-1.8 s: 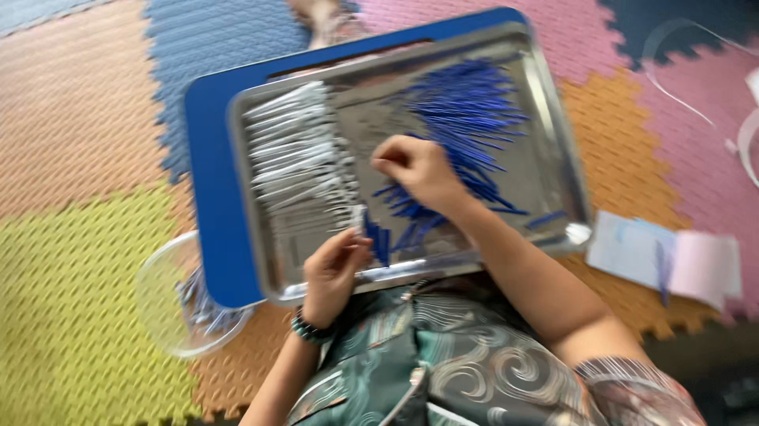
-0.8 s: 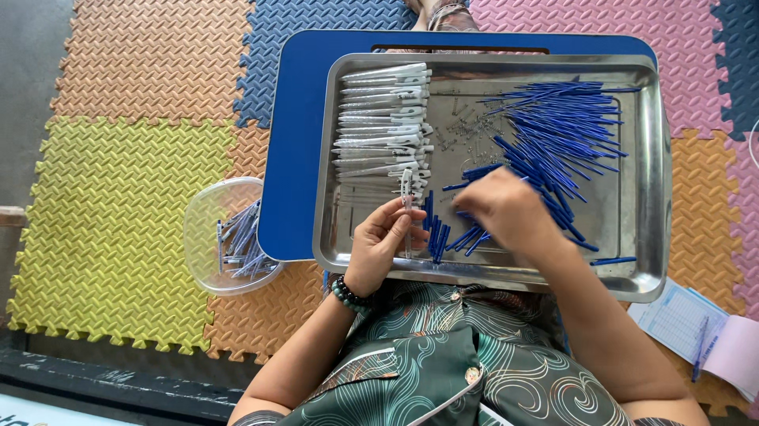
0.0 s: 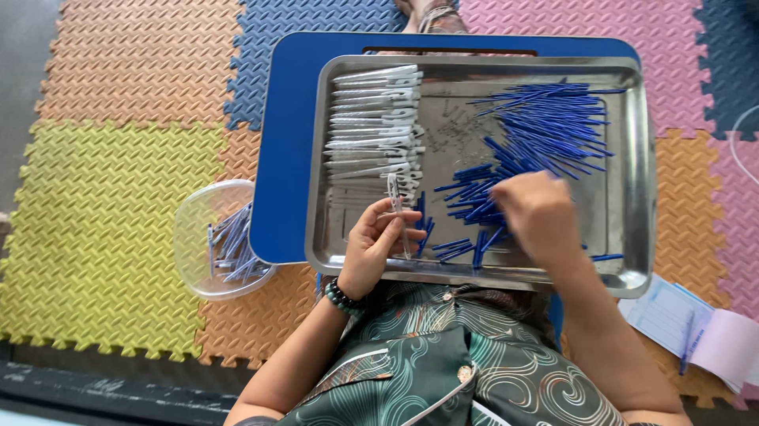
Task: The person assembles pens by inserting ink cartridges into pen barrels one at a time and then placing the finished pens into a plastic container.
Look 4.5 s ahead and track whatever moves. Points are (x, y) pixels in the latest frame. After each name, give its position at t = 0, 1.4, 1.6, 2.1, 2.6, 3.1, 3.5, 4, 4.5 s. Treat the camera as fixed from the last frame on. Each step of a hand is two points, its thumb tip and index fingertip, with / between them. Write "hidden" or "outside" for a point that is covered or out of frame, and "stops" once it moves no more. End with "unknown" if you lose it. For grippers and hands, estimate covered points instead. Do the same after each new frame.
white pen barrel: (397, 208) (423, 218) (430, 225) (443, 238) (422, 220) (423, 222) (425, 221) (424, 220) (431, 222)
blue ink cartridge: hidden (542, 184) (494, 202) (500, 207) (432, 202) (430, 204) (439, 196) (451, 186) (463, 176)
short blue pen plunger: hidden hidden hidden hidden hidden (473, 206) (454, 200) (430, 177) (475, 131)
left hand: (396, 219)/(399, 198) (420, 234)/(425, 214) (426, 238)/(432, 218) (432, 247)/(442, 232) (417, 234)/(424, 215) (420, 238)/(426, 220) (419, 237)/(426, 219) (418, 236)/(427, 218) (421, 236)/(430, 211)
right hand: (495, 194)/(495, 195) (573, 189)/(569, 187) (531, 196)/(526, 192) (536, 189)/(521, 191) (456, 239)/(463, 239) (476, 214)/(473, 207) (460, 205)/(459, 201) (439, 184)/(444, 177) (480, 138)/(487, 134)

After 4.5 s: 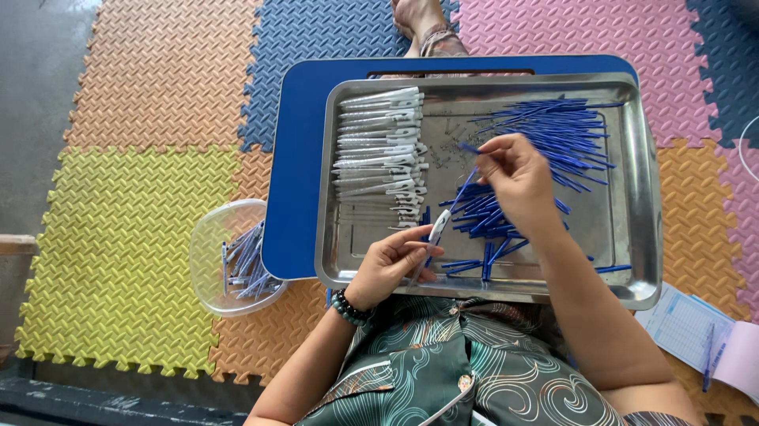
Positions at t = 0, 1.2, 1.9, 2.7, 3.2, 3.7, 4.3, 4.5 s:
blue ink cartridge: (463, 192) (479, 188) (467, 200) hidden hidden hidden hidden hidden
short blue pen plunger: (472, 149) (522, 149) (484, 162) (451, 207) (446, 198) (449, 204) (443, 213) hidden
right hand: (477, 156)/(483, 151) (520, 150)/(526, 144) (491, 167)/(496, 162) (465, 204)/(461, 201) (449, 190)/(444, 175) (452, 193)/(449, 186) (446, 205)/(440, 206) (445, 211)/(441, 215)

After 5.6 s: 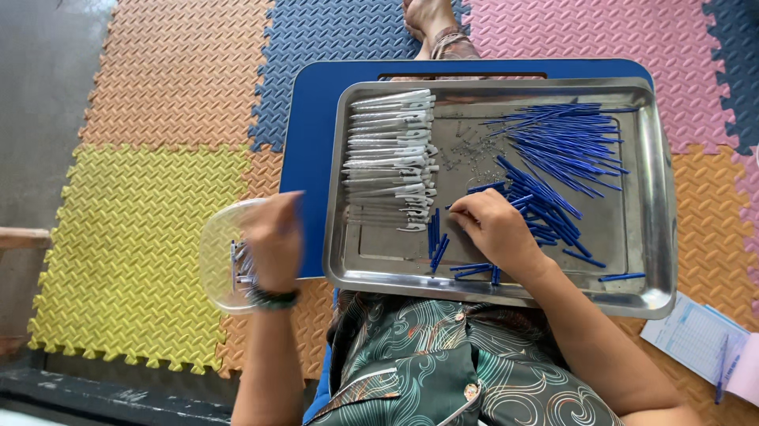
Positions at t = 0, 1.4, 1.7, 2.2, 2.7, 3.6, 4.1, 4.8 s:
white pen barrel: hidden (450, 248) (429, 237) (416, 228) (435, 237) (417, 230) (424, 230) (436, 239)
blue ink cartridge: hidden hidden hidden (566, 202) (505, 206) (418, 229) hidden hidden
left hand: (292, 208)/(302, 193) (436, 256)/(447, 244) (423, 246)/(433, 234) (414, 244)/(419, 222) (423, 252)/(432, 232) (412, 245)/(419, 224) (419, 247)/(424, 225) (427, 255)/(435, 235)
right hand: (453, 215)/(452, 212) (469, 236)/(470, 232) (546, 199)/(544, 195) (580, 207)/(586, 208) (551, 199)/(548, 199) (448, 238)/(447, 239) (470, 216)/(467, 212) (466, 205)/(469, 194)

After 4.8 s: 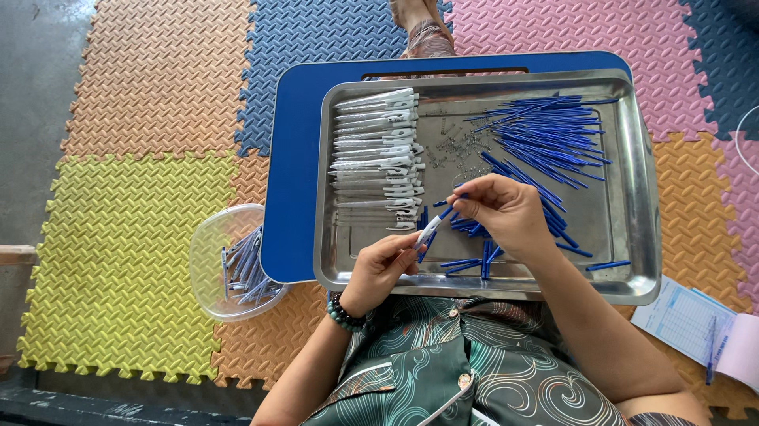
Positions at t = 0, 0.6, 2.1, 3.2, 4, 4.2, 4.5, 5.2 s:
white pen barrel: (423, 237) (422, 233) (232, 238) hidden hidden hidden hidden hidden
blue ink cartridge: hidden hidden hidden hidden hidden (534, 191) (534, 184) (480, 216)
left hand: (415, 252)/(422, 232) (412, 252)/(418, 232) (227, 253)/(228, 246) (412, 249)/(419, 236) (406, 250)/(415, 239) (409, 248)/(414, 233) (412, 251)/(419, 236) (414, 255)/(422, 239)
right hand: (450, 202)/(453, 190) (441, 202)/(436, 199) (457, 189)/(465, 185) (450, 205)/(455, 191) (548, 194)/(545, 190) (550, 202)/(553, 196) (555, 195)/(558, 195) (513, 208)/(511, 208)

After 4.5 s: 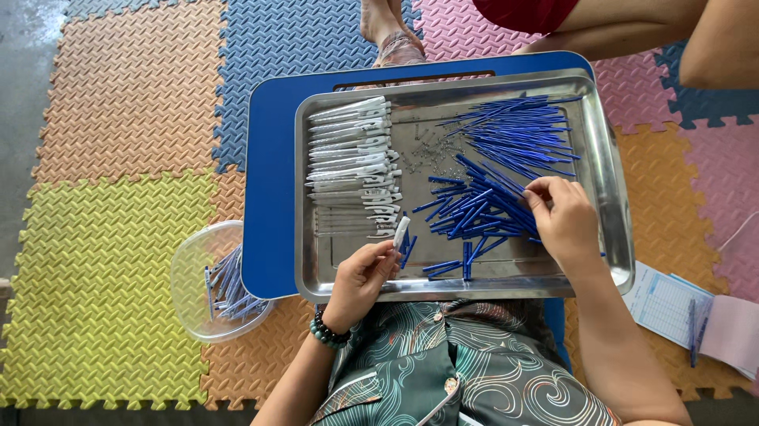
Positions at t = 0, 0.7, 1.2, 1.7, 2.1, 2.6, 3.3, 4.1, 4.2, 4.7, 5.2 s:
white pen barrel: (398, 238) (404, 243) (402, 246) (396, 236) (404, 239) (406, 243) (405, 241) (402, 241) (402, 242) (399, 241) (214, 246)
blue ink cartridge: (508, 183) (454, 219) (410, 234) hidden hidden hidden hidden hidden hidden hidden hidden
left hand: (392, 258)/(397, 243) (394, 262)/(401, 245) (393, 263)/(401, 248) (389, 259)/(396, 242) (393, 261)/(401, 245) (394, 263)/(402, 247) (392, 264)/(399, 247) (389, 263)/(396, 248) (389, 263)/(395, 249) (388, 263)/(393, 247) (209, 261)/(211, 253)
right hand: (527, 193)/(531, 193) (485, 209)/(484, 209) (424, 217)/(415, 213) (468, 218)/(474, 216) (462, 222)/(468, 220) (441, 223)/(435, 219) (432, 206)/(429, 201) (420, 219)/(413, 221) (421, 219)/(413, 220) (417, 216)/(409, 217) (389, 264)/(396, 267)

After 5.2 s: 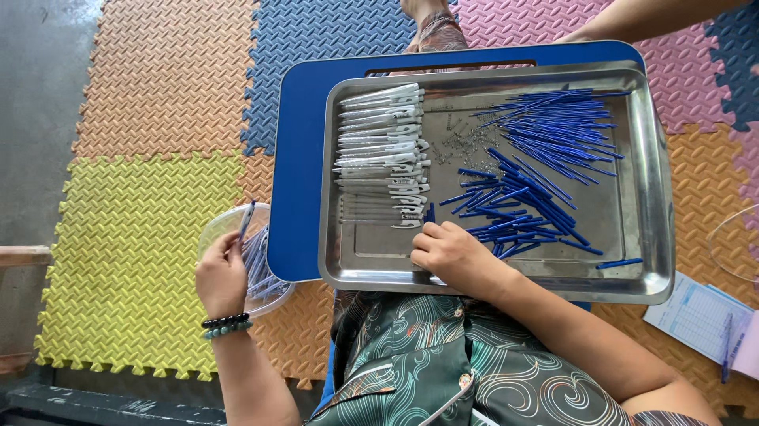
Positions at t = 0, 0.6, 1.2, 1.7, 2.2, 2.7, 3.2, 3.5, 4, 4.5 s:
white pen barrel: hidden (394, 234) (423, 236) (424, 237) (417, 229) (419, 230) (424, 235) (425, 235) (406, 228) (418, 232)
blue ink cartridge: hidden hidden hidden hidden (544, 192) (480, 205) (476, 211) (441, 212) hidden hidden
left hand: (237, 241)/(240, 234) (379, 231)/(383, 224) (413, 249)/(418, 240) (415, 251)/(421, 242) (409, 250)/(415, 236) (409, 246)/(415, 236) (413, 247)/(418, 238) (415, 249)/(421, 239) (402, 242)/(407, 231) (410, 247)/(414, 238)
right hand: (414, 255)/(422, 259) (458, 226)/(453, 217) (450, 217)/(451, 206) (452, 222)/(445, 217) (562, 194)/(565, 196) (511, 208)/(508, 206) (509, 199)/(508, 195) (450, 196)/(447, 194) (430, 214)/(434, 211) (440, 191)/(440, 172)

